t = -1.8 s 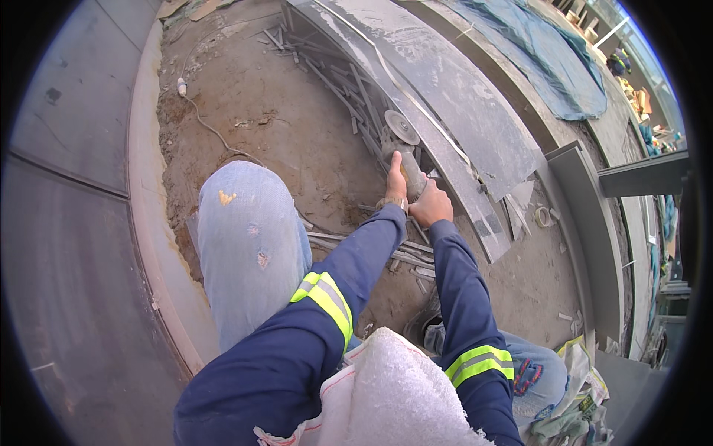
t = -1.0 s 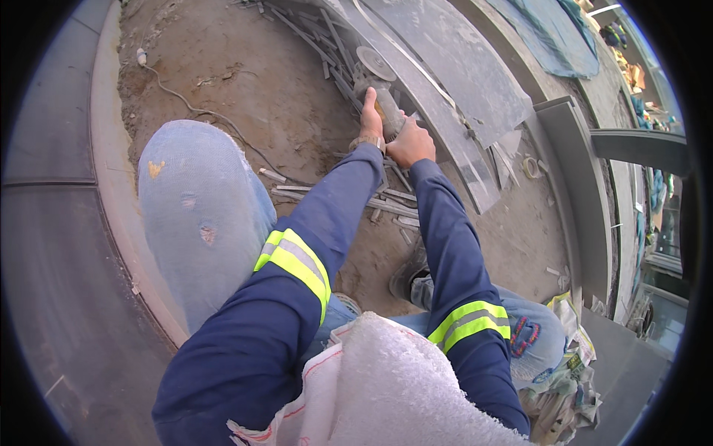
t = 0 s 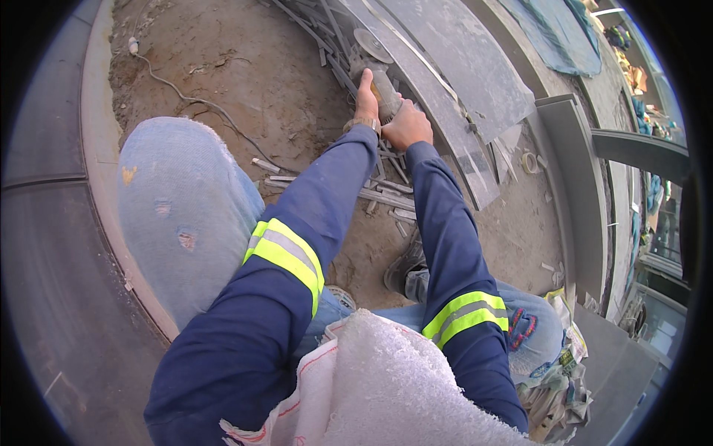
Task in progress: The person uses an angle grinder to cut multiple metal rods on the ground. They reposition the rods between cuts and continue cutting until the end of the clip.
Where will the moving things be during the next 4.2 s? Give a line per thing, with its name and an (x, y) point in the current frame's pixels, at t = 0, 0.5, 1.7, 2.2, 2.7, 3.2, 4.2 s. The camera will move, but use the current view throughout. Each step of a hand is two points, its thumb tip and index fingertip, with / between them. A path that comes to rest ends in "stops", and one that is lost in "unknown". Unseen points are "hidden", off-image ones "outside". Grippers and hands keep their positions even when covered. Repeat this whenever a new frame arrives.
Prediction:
angle grinder: (379, 79) (380, 82) (383, 83) (382, 79) (382, 82) (384, 90) (386, 95)
left hand: (364, 67)/(388, 80) (363, 69)/(386, 82) (366, 72)/(388, 83) (364, 66)/(387, 77) (365, 69)/(388, 81) (366, 76)/(389, 89) (370, 81)/(392, 93)
right hand: (380, 125)/(406, 108) (379, 126)/(406, 111) (381, 129)/(407, 113) (379, 123)/(406, 107) (380, 127)/(406, 109) (381, 137)/(409, 114) (385, 142)/(412, 123)

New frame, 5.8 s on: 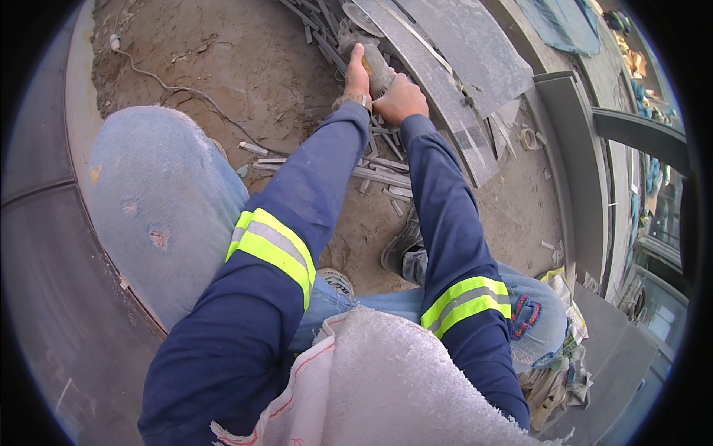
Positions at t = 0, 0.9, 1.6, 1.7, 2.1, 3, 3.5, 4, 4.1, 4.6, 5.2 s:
angle grinder: (372, 57) (375, 71) (374, 65) (374, 64) (372, 59) (375, 68) stops
right hand: (371, 101)/(398, 84) (373, 117)/(402, 96) (374, 112)/(401, 92) (373, 111)/(401, 90) (371, 108)/(399, 88) (374, 112)/(401, 93) (375, 116)/(402, 99) (375, 117)/(404, 99) (374, 115)/(403, 96) (374, 116)/(403, 97) (382, 124)/(406, 103)

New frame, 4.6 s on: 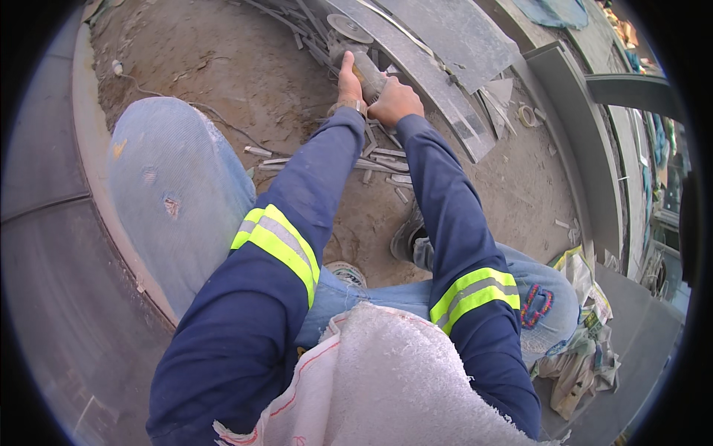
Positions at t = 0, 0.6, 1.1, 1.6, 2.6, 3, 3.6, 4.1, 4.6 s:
angle grinder: (362, 64) (363, 66) (361, 61) (358, 57) (355, 55) (328, 56) (368, 10) (621, 107) (591, 75)
long narrow gray stone slab: (384, 36) (384, 36) (384, 36) (384, 36) (384, 36) (384, 36) (384, 36) (384, 36) outside
left hand: (343, 50)/(366, 58) (348, 52)/(368, 61) (345, 48)/(367, 58) (343, 45)/(365, 54) (338, 44)/(360, 51) (313, 45)/(340, 52) outside/(377, 9) (314, 26)/(331, 33) (306, 2)/(317, 4)
right hand: (365, 106)/(392, 86) (373, 113)/(395, 91) (366, 104)/(390, 83) (365, 98)/(388, 81) (365, 93)/(385, 75) (345, 95)/(364, 71) (356, 86)/(379, 54) (590, 163)/(585, 145) (554, 131)/(560, 120)

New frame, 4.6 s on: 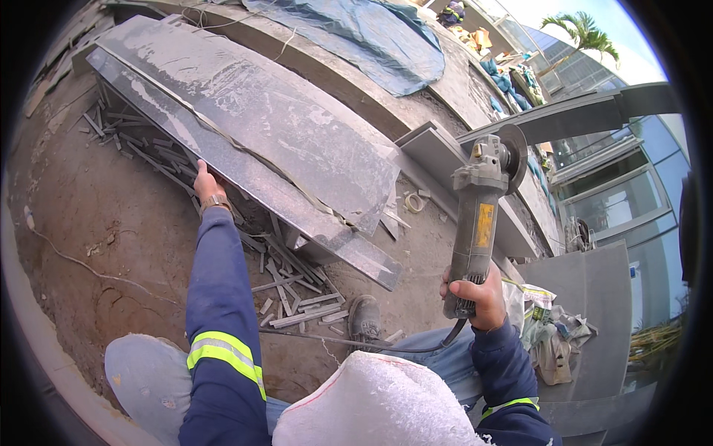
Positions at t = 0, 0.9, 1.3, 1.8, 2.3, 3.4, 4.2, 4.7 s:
angle grinder: (480, 217) (402, 190) (403, 187) (433, 236) (485, 269) (520, 285) (534, 298) (510, 296)
long narrow gray stone slab: (217, 151) (201, 151) (271, 202) (271, 202) (271, 202) (271, 202) (271, 202) (271, 196)
thin gray offcut strip: hidden hidden (209, 213) (182, 225) (201, 257) stops
left hand: (201, 161)/(211, 160) (201, 152)/(212, 152) (187, 181)/(199, 180) (170, 217)/(171, 223) (368, 330)/(377, 292) outside (379, 254)/(355, 240) (368, 269)/(360, 268)
right hand: (454, 288)/(457, 265) (398, 257)/(399, 243) (402, 252)/(404, 239) (430, 299)/(425, 282) (478, 304)/(463, 298) (510, 306)/(494, 303) (527, 316)/(507, 311) (506, 327)/(489, 320)

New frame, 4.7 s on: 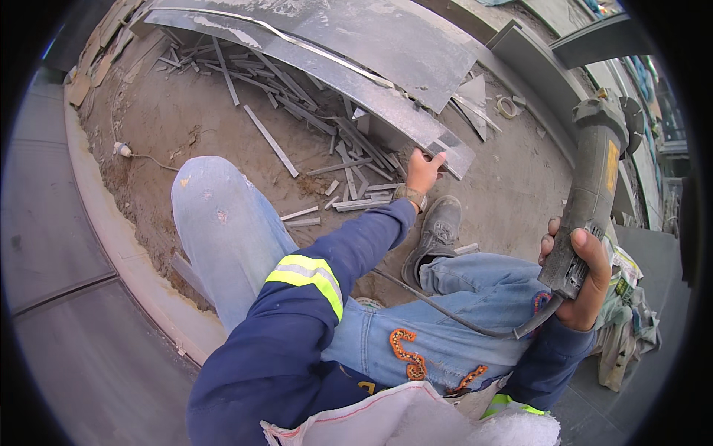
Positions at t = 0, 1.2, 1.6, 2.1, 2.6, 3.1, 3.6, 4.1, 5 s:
angle grinder: (593, 184) (532, 124) (544, 135) (538, 138) (532, 123) (540, 129) (482, 118) (351, 113) (312, 145)
long narrow gray stone slab: (334, 74) (304, 54) (340, 73) (332, 70) (326, 72) (308, 65) (321, 65) stops
left hand: (444, 152)/(438, 153) (448, 150)/(446, 156) (446, 148)/(444, 151) (421, 129)/(418, 133) (428, 135)/(423, 141) (410, 121)/(407, 129) (466, 87)/(498, 124) (342, 97)/(353, 106) (308, 129)/(314, 134)
right hand: (584, 228)/(564, 219) (534, 194)/(521, 182) (543, 195)/(523, 191) (533, 198)/(514, 194) (529, 187)/(510, 185) (533, 190)/(517, 188) (467, 197)/(471, 175) (353, 177)/(373, 153) (321, 196)/(339, 170)

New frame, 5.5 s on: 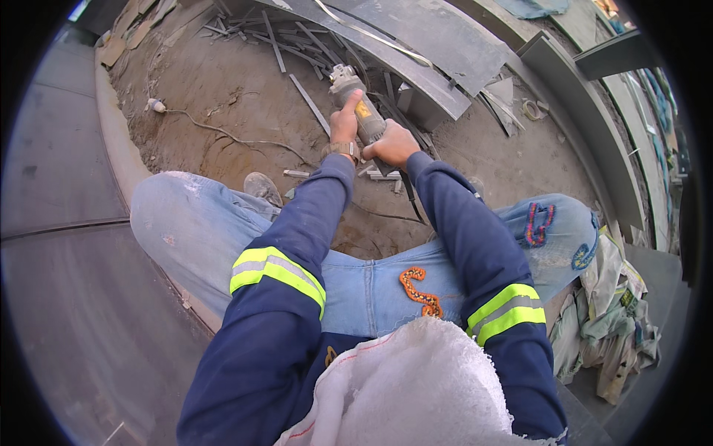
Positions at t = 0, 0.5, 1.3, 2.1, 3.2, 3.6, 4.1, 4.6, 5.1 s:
angle grinder: (359, 107) (356, 88) (351, 76) (355, 75) (353, 72) (351, 66) stops
left hand: (358, 94)/(361, 102) (333, 77)/(361, 83) (327, 73)/(359, 73) (338, 69)/(362, 71) (333, 64)/(359, 68) (332, 59)/(356, 61) stops
right hand: (365, 155)/(384, 133) (371, 134)/(391, 109) (375, 111)/(386, 94) (371, 109)/(387, 94) (370, 104)/(382, 89) (366, 97)/(380, 81) (364, 92)/(377, 76) (362, 92)/(379, 76) (371, 93)/(380, 78)

